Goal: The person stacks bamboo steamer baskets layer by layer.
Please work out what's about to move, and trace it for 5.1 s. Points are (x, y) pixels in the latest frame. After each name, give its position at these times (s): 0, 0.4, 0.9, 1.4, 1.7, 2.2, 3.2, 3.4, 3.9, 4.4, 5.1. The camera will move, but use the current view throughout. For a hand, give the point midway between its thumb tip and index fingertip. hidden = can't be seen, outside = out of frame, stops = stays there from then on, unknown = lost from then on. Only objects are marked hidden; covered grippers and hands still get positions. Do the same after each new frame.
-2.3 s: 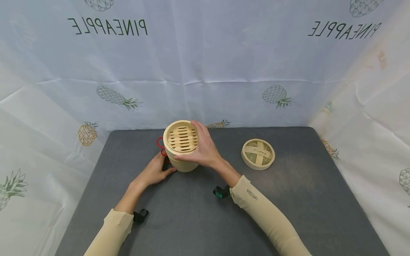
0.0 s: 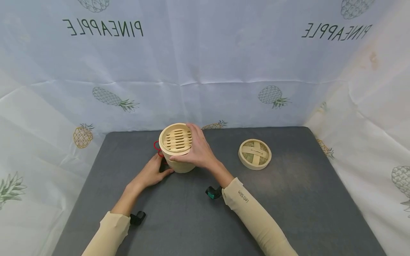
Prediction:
right hand: (178, 141) (178, 141) (177, 141) (177, 141) (177, 141) (179, 141) (196, 142) (204, 141) (222, 140) (239, 139) (249, 147)

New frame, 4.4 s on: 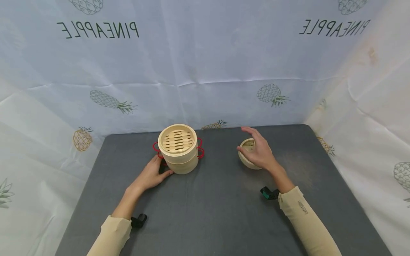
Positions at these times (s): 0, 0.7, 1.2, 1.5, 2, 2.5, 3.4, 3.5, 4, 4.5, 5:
woven bamboo steamer lid: (255, 152) (255, 152) (254, 152) (254, 152) (255, 152) (255, 152) (253, 152) (253, 151) (250, 150) (249, 146) (245, 145)
right hand: (239, 139) (249, 147) (255, 151) (255, 151) (255, 150) (256, 151) (256, 149) (255, 148) (252, 147) (251, 143) (248, 141)

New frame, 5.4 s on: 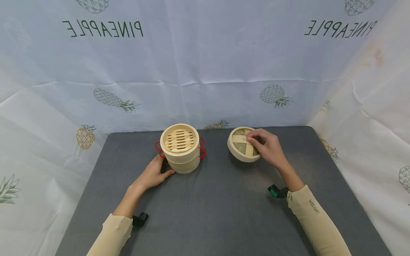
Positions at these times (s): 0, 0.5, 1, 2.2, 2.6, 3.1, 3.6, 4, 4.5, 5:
woven bamboo steamer lid: (245, 143) (240, 140) (233, 137) (223, 135) (219, 135) (216, 133) (214, 133) (211, 132) (208, 132) (205, 133)
right hand: (248, 138) (243, 135) (237, 132) (226, 131) (222, 130) (220, 128) (217, 128) (214, 127) (210, 127) (207, 128)

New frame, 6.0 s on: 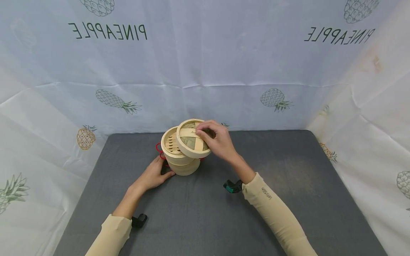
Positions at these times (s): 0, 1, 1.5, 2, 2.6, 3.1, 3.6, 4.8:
woven bamboo steamer lid: (195, 137) (185, 138) (181, 138) stops
right hand: (196, 132) (184, 133) (179, 133) (176, 132) (174, 133) (174, 133) (175, 134) (225, 135)

